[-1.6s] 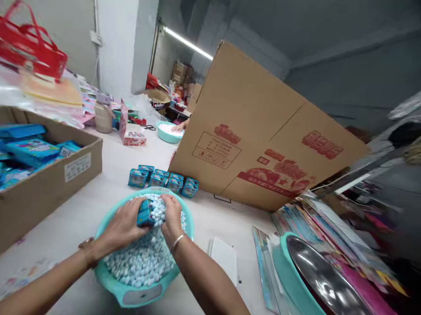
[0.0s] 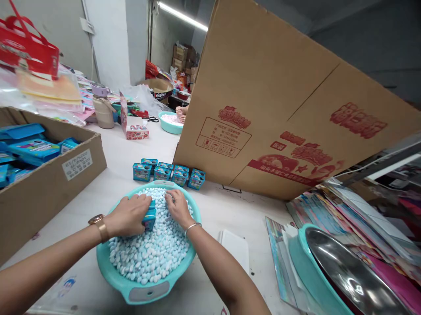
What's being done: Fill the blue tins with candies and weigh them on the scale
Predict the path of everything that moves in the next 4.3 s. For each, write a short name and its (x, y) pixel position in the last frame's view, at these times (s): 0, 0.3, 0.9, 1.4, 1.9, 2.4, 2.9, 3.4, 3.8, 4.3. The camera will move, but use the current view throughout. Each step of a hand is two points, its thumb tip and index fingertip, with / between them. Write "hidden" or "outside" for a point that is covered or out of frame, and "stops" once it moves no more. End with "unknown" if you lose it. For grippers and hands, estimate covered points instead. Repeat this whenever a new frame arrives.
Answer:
pair of blue candy tins: (149, 215) (155, 210) (151, 202) (154, 201) (154, 202) (138, 218) (133, 218) (153, 213) (152, 214) (152, 208)
left hand: (140, 223)/(149, 210) (151, 221)/(155, 205) (155, 210)/(152, 190) (154, 211)/(155, 189) (153, 215)/(156, 194) (140, 234)/(142, 200) (138, 232)/(137, 202) (151, 224)/(153, 199) (152, 223)/(151, 197) (153, 218)/(152, 194)
right hand: (164, 192)/(164, 193) (165, 193)/(164, 200) (166, 182)/(165, 186) (165, 181)/(164, 184) (162, 184)/(158, 188) (159, 215)/(164, 207) (167, 213)/(170, 216) (169, 189)/(172, 188) (157, 187)/(158, 186) (166, 185)/(162, 186)

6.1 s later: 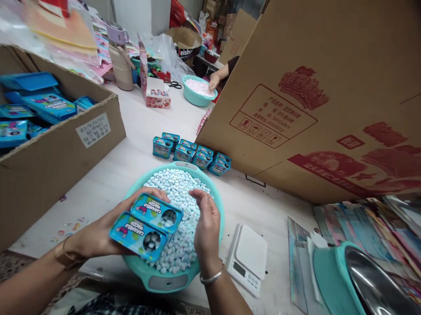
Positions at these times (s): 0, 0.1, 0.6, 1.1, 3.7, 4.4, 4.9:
pair of blue candy tins: (147, 225) (134, 225) (127, 156) (146, 159) (152, 155) stops
pair of blue candy tins: hidden hidden hidden hidden (173, 214) (120, 203) (163, 201)
left hand: (147, 249)/(162, 199) (134, 244)/(154, 198) (136, 173)/(130, 147) (151, 168)/(152, 150) unknown
right hand: (205, 193)/(191, 192) (209, 194)/(197, 194) (193, 202)/(191, 201) (181, 208)/(181, 208) (190, 223)/(191, 198) (148, 267)/(154, 227) (172, 208)/(171, 197)

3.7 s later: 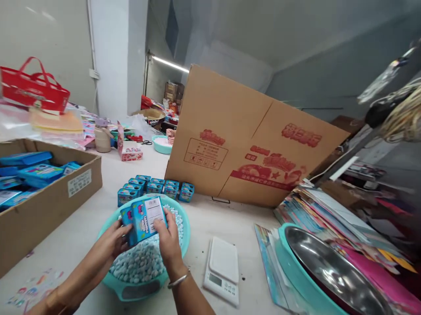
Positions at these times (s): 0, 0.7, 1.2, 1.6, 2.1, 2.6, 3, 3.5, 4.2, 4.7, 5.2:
pair of blue candy tins: (143, 219) (104, 223) (138, 226) (150, 225) (145, 221) (141, 218) (144, 221) (131, 227) (144, 226) (144, 215) (146, 212)
right hand: (155, 219)/(157, 208) (124, 272)/(130, 243) (147, 234)/(145, 225) (161, 207)/(159, 210) (156, 199)/(156, 201) (152, 199)/(150, 201) (154, 199)/(150, 202) (147, 194)/(144, 201) (158, 199)/(156, 202) (155, 196)/(153, 197) (150, 196)/(148, 197)

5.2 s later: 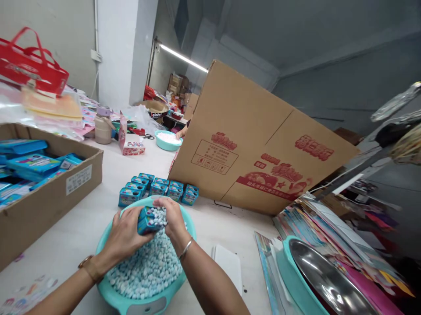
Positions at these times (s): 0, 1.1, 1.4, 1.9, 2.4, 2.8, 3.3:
pair of blue candy tins: (150, 220) (147, 231) (140, 236) (127, 237) (151, 228) (152, 229) (137, 237)
left hand: (149, 231)/(145, 214) (148, 239)/(147, 215) (143, 251)/(141, 222) (129, 257)/(129, 223) (153, 239)/(153, 213) (156, 240)/(156, 216) (136, 261)/(140, 223)
right hand: (157, 205)/(155, 205) (163, 195)/(152, 204) (173, 207)/(167, 206) (160, 234)/(161, 241) (176, 202)/(175, 201) (172, 203)/(171, 205) (166, 229)/(163, 221)

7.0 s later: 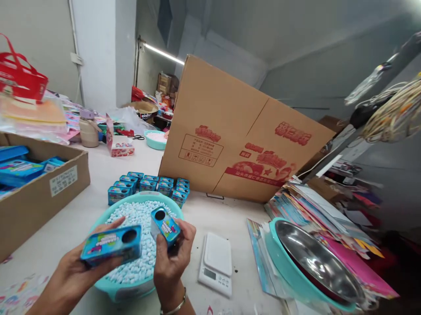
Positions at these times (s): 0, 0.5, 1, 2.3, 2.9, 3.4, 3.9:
pair of blue candy tins: (128, 240) (106, 227) (120, 224) (137, 221) (136, 221) (128, 221) (142, 227)
left hand: (123, 245)/(122, 225) (110, 230)/(107, 220) (105, 237)/(122, 220) (138, 226)/(138, 207) (134, 227)/(139, 205) (120, 235)/(134, 216) (135, 236)/(145, 218)
right hand: (159, 239)/(173, 222) (23, 312)/(114, 228) (156, 225)/(164, 214) (150, 198)/(151, 199) (152, 192)/(143, 200) (162, 205)/(156, 208) (159, 205)/(156, 209)

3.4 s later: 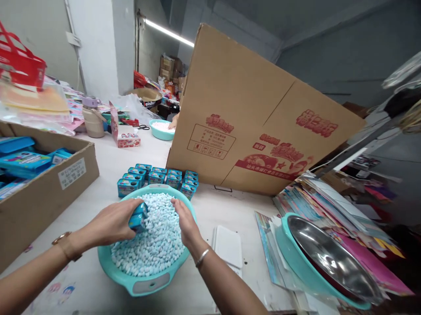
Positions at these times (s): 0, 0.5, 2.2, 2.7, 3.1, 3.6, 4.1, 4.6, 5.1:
pair of blue candy tins: (138, 216) (152, 221) hidden (131, 226) (136, 231) (136, 220) (148, 217) (150, 216) (148, 212)
left hand: (132, 231)/(144, 211) (146, 231)/(155, 212) unknown
right hand: (172, 201)/(166, 203) (168, 200)/(166, 203) (152, 189)/(151, 193) (152, 238)/(153, 221) (163, 229)/(159, 224) (156, 221)/(160, 226) (172, 190)/(170, 195) (164, 190)/(157, 198) (148, 217)/(151, 194)

